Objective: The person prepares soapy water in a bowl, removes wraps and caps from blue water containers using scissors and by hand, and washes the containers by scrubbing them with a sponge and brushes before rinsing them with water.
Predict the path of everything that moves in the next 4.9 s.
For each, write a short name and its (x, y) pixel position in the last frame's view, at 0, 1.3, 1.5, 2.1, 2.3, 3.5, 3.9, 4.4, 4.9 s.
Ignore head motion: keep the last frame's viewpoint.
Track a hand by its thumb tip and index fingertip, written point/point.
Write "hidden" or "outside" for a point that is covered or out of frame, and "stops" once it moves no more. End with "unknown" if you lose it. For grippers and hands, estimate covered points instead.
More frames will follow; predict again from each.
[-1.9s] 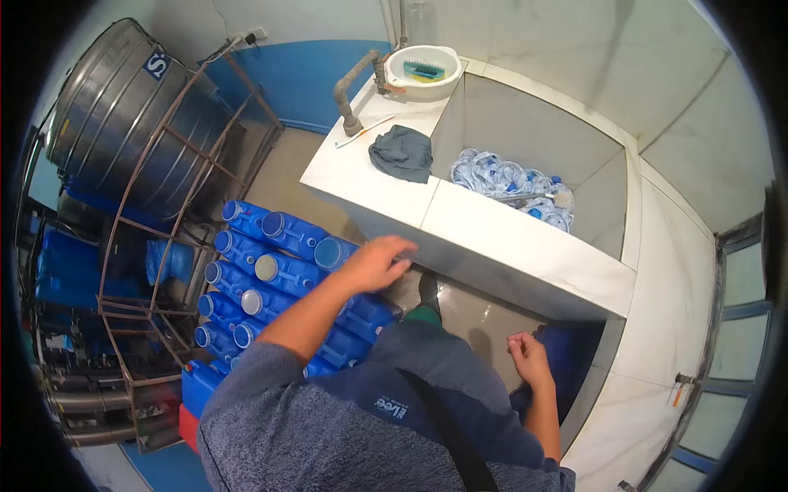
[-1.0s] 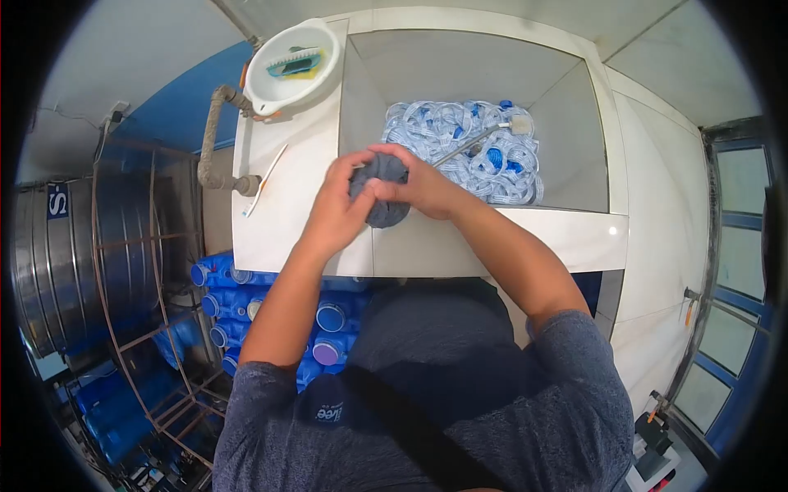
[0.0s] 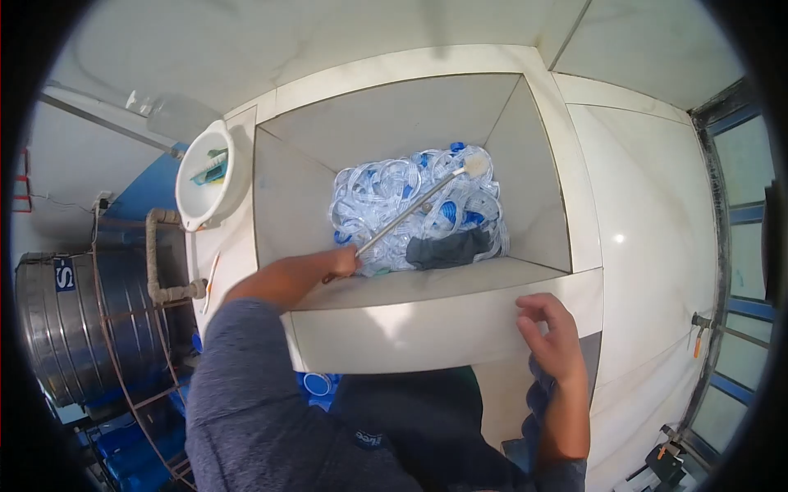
long-handled bottle brush: (409, 212) (393, 69) (375, 65) (401, 67) stops
white plastic bowl: (207, 175) (207, 175) (207, 175) (207, 175) (207, 175) (185, 180) (140, 134) (139, 142) (137, 136)
teal scrub brush: (209, 171) (209, 171) (209, 171) (168, 216) (205, 312) (179, 322) stops
yellow and green sponge: (217, 172) (217, 172) (217, 172) (217, 172) (212, 176) (214, 250) stops
left hand: (364, 268)/(354, 259) (199, 255)/(189, 239) (187, 223)/(177, 205) (177, 238)/(167, 215) (206, 314)/(205, 290) (115, 183)/(111, 158) (131, 122)/(134, 108) (131, 112)/(136, 100) (131, 114)/(135, 107)
right hand: (522, 321)/(524, 305) (401, 82)/(402, 72) (385, 65)/(388, 55) (206, 136)/(207, 129) (210, 171)/(215, 159) (212, 157)/(224, 146) (166, 108)/(180, 97) (163, 122)/(179, 111) (161, 117)/(178, 106)

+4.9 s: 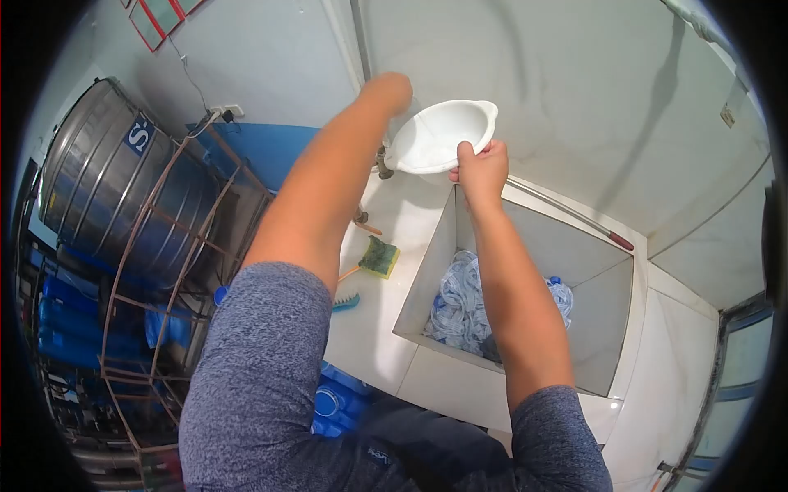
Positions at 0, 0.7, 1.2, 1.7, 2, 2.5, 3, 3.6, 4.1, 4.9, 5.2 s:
white plastic bowl: (441, 137) (444, 144) (450, 142) (443, 141) (446, 138) (448, 147) (455, 145) (451, 147) (448, 147) stops
left hand: (395, 93)/(395, 88) (394, 108)/(398, 103) (397, 92)/(396, 87) (394, 105)/(397, 95) (393, 104)/(397, 95) (392, 97)/(394, 93) (392, 110)/(393, 104) (391, 106)/(395, 97) (395, 102)/(399, 89) (400, 110)/(401, 96) (397, 100)/(397, 88)
right hand: (463, 142)/(474, 145) (467, 151)/(480, 154) (475, 151)/(484, 154) (470, 154)/(481, 156) (471, 150)/(482, 153) (474, 159)/(484, 162) (482, 157)/(490, 160) (478, 160)/(487, 162) stops

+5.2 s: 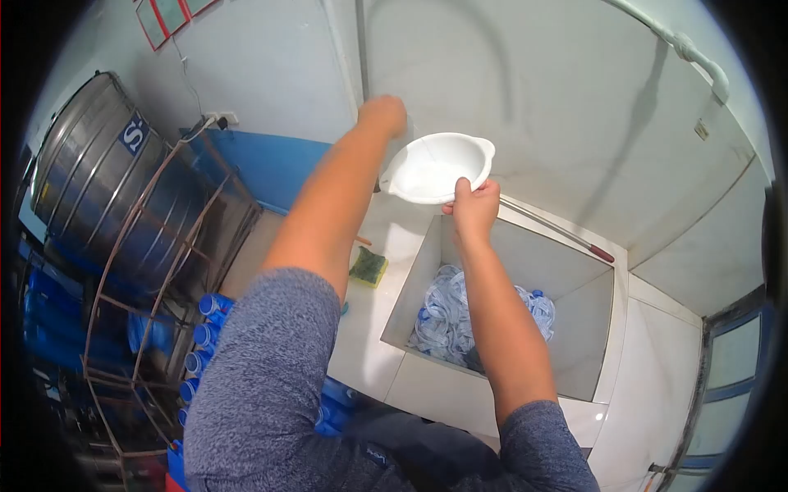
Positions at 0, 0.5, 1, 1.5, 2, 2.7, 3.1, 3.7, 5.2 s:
white plastic bowl: (437, 169) (437, 164) (451, 166) (505, 184) (531, 185) (510, 225) (524, 229) (509, 243) (468, 225)
left hand: (392, 118)/(393, 106) (390, 124)/(391, 113) (400, 128)/(401, 104) (371, 192)/(347, 185) (366, 186)/(349, 169) (484, 234)/(485, 230) (498, 237)/(499, 233) (419, 191)/(405, 173) (383, 180)/(373, 163)
right hand: (461, 180)/(470, 182) (463, 176)/(470, 178) (478, 180)/(483, 183) (536, 204)/(540, 207) (561, 210)/(562, 211) (524, 211)/(526, 208) (523, 200)/(521, 205) (544, 246)/(551, 239) (504, 231)/(512, 224)

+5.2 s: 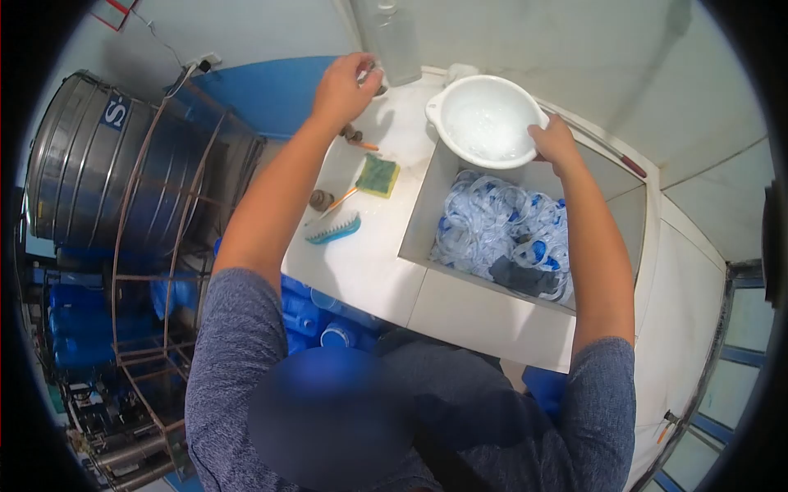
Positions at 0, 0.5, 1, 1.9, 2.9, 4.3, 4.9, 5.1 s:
white plastic bowl: (488, 121) (422, 112) (411, 111) stops
teal scrub brush: (332, 229) (342, 220) (330, 243) (358, 219) (360, 227) stops
blue water container: (351, 338) (351, 338) (351, 338) (351, 338) (351, 338) (344, 385) (576, 444) (635, 403)
orange valve handle: (364, 74) (352, 91) stops
left hand: (381, 74)/(368, 58) (341, 241)/(338, 201) (338, 261)/(322, 232) (362, 247)/(350, 214) (365, 434)/(360, 434) (279, 420)/(260, 403) (445, 450)/(440, 455) (589, 344)/(607, 335)
right hand: (531, 128)/(538, 121) (452, 108)/(473, 107) (416, 179)/(414, 162) (386, 207)/(381, 188) (367, 372)/(358, 371) (395, 400)/(402, 395) (610, 452)/(631, 420) (608, 444)/(633, 417)

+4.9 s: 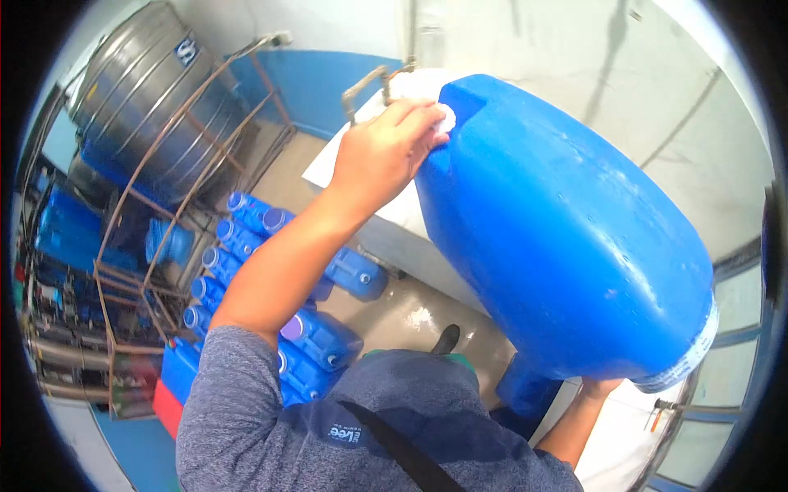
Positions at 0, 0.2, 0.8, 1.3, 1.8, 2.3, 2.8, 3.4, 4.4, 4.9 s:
yellow and green sponge: (400, 123) (400, 123) (400, 123) (405, 125) (409, 119) hidden hidden hidden hidden (397, 139)
blue water container: (560, 234) (604, 227) (600, 224) (581, 213) (584, 220) (573, 185) (572, 188) (556, 184) (587, 219) (608, 218)
left hand: (442, 140)/(440, 115) (525, 109)/(528, 92) (562, 118)/(562, 99) (405, 128)/(391, 123) (400, 124)/(405, 113) (513, 96)/(518, 82) (515, 91)/(518, 84) (520, 89)/(529, 86) (565, 125)/(569, 93) (554, 166)/(565, 113)
right hand: (609, 358)/(623, 328) (604, 347)/(624, 326) (611, 336)/(619, 331) (600, 301)/(603, 299) (596, 303)/(608, 301) (593, 276)/(609, 277) (576, 269)/(584, 260) (572, 238)/(583, 235) (608, 314)/(625, 310) (637, 214)/(647, 197)

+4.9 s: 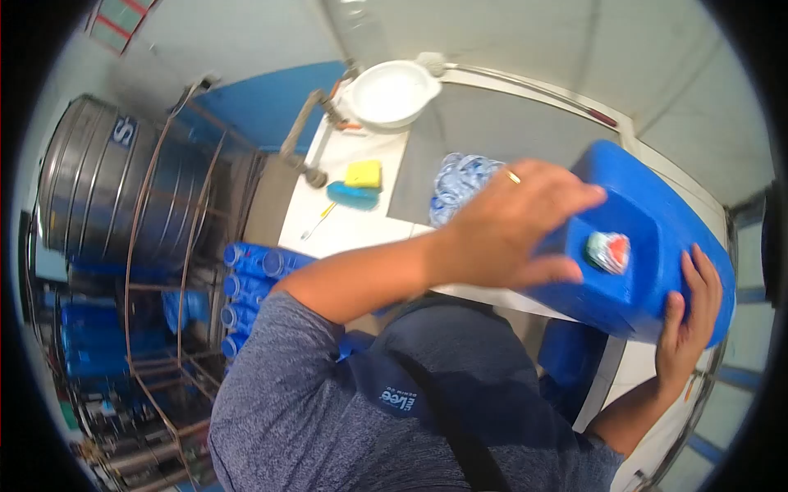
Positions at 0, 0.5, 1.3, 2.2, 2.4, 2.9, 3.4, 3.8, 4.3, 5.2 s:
blue water container: (634, 246) (609, 273) (611, 269) (619, 263) (639, 283) (660, 355) stops
left hand: (575, 268)/(596, 187) (326, 198)/(321, 188) (356, 176)/(350, 178) (442, 95)/(431, 101) (588, 196)/(591, 198) (629, 273)/(620, 244) unknown
right hand: (673, 288)/(687, 257) (709, 265)/(713, 249) (711, 276)/(707, 264) (702, 265)/(703, 267) (701, 292)/(699, 286) outside unknown

